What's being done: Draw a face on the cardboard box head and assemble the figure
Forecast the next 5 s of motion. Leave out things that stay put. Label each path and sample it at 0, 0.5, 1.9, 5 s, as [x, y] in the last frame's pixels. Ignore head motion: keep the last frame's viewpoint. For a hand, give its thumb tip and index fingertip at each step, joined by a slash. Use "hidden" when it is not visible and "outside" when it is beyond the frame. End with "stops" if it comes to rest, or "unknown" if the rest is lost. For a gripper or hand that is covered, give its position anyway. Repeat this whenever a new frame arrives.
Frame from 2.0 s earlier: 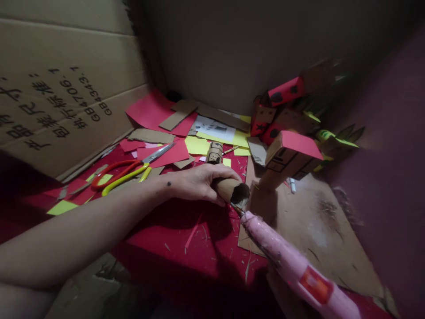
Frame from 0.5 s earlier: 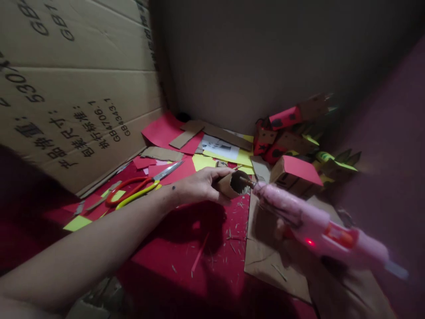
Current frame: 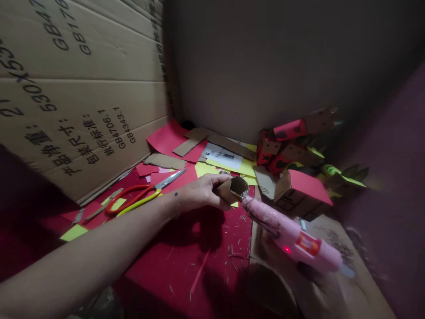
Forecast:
pink hot glue gun: [314, 249] [294, 239] [295, 244] [298, 247]
plain cardboard tube: [232, 189] [234, 193] [234, 195] [236, 197]

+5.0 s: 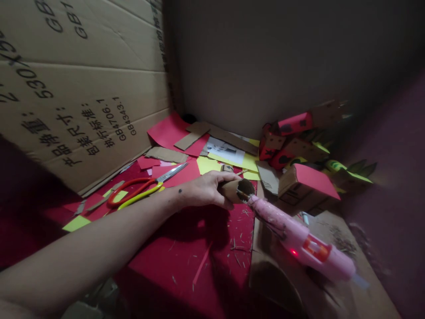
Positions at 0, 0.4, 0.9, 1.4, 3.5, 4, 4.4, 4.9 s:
pink hot glue gun: [304, 240] [303, 239] [305, 241] [306, 239] [306, 235] [306, 237] [307, 235] [310, 233]
right hand: [266, 240]/[263, 211] [268, 239]/[263, 208] [267, 243]/[263, 208] [264, 235]/[260, 206] [281, 246]/[276, 214] [275, 246]/[269, 212] unknown

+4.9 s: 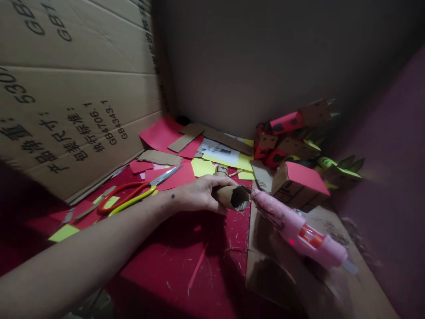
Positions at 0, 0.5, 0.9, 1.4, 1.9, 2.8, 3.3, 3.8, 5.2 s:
pink hot glue gun: [300, 229] [300, 230] [303, 229] [302, 228] [304, 228] [303, 228] [303, 229] [399, 295] [315, 248]
plain cardboard tube: [232, 197] [232, 196] [231, 191] [231, 191] [229, 186] [228, 186] [227, 179] [227, 174] [257, 173]
left hand: [228, 216]/[242, 196] [228, 215]/[242, 195] [228, 211]/[240, 192] [228, 210]/[240, 191] [228, 206]/[238, 186] [227, 205]/[238, 183] [226, 198]/[235, 179] [228, 198]/[232, 177] [249, 188]/[254, 174]
right hand: [269, 237]/[263, 205] [275, 234]/[276, 203] [269, 232]/[262, 202] [275, 236]/[265, 208] [273, 226]/[263, 198] [274, 235]/[268, 203] [279, 239]/[278, 205] [352, 274]/[346, 243] [288, 205]/[298, 174]

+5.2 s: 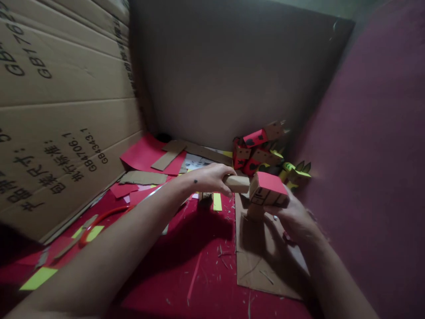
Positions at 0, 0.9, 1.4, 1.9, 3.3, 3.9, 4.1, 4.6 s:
plain cardboard tube: [237, 184] [242, 185] [243, 186] [248, 190] [255, 194] [251, 197] [251, 195] [252, 217]
cardboard box head with red top: [268, 191] [263, 192] [263, 192] [267, 193] [268, 191] [271, 193] [277, 194] [275, 202]
left hand: [232, 197]/[235, 185] [236, 199]/[237, 189] [240, 199]/[238, 189] [250, 201]/[246, 192] [249, 200]/[253, 188] [253, 208]/[256, 182] [251, 215]/[255, 164] [228, 231]/[238, 187]
right hand: [263, 207]/[268, 181] [262, 205]/[265, 179] [262, 206]/[263, 181] [290, 190]/[267, 181] [283, 189]/[272, 180] [285, 194]/[269, 184] [297, 195]/[284, 179] [301, 199]/[271, 184]

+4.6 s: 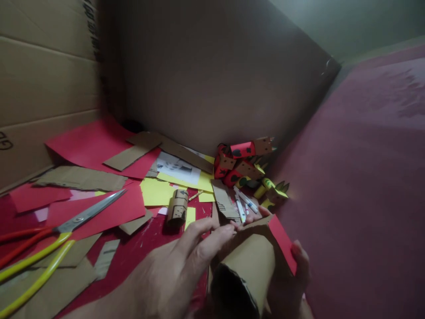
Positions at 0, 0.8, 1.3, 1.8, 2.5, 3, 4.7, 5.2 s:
plain cardboard tube: [244, 270] [239, 251] [233, 236] [231, 233] [228, 221] [228, 220] [227, 210] [230, 209]
cardboard box head with red top: [274, 248] [264, 236] [261, 229] [260, 229] [259, 228] [258, 227] [258, 225] [263, 229]
short cardboard tube with black print: [177, 209] [177, 209] [177, 209] [177, 209] hidden hidden [183, 201] [187, 224]
left hand: [206, 283]/[230, 225] [223, 265]/[247, 241] [231, 242]/[229, 208] [230, 240]/[227, 216] [216, 209]/[223, 199] [215, 210]/[222, 201] [190, 208]/[181, 187] [180, 241]/[182, 228]
right hand: [292, 235]/[260, 210] [281, 229]/[263, 204] [279, 224]/[266, 201] unknown

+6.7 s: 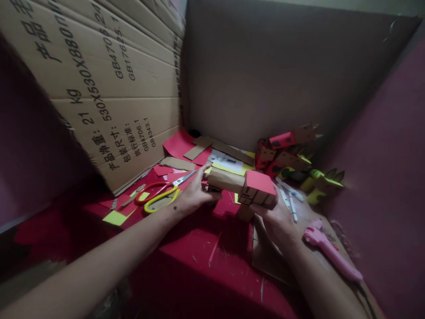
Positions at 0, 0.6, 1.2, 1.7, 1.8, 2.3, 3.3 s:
left hand: [223, 197]/[215, 168] [193, 167]/[190, 159] [192, 171]/[188, 162] [196, 172]/[190, 165] [198, 173]/[190, 165] [197, 176]/[194, 167] [201, 172]/[200, 170]
right hand: [250, 204]/[262, 179] [292, 200]/[295, 181] [294, 195]/[289, 188] [288, 194]/[285, 189] [287, 196]/[284, 189] [259, 209]/[275, 182] [266, 212]/[289, 183]

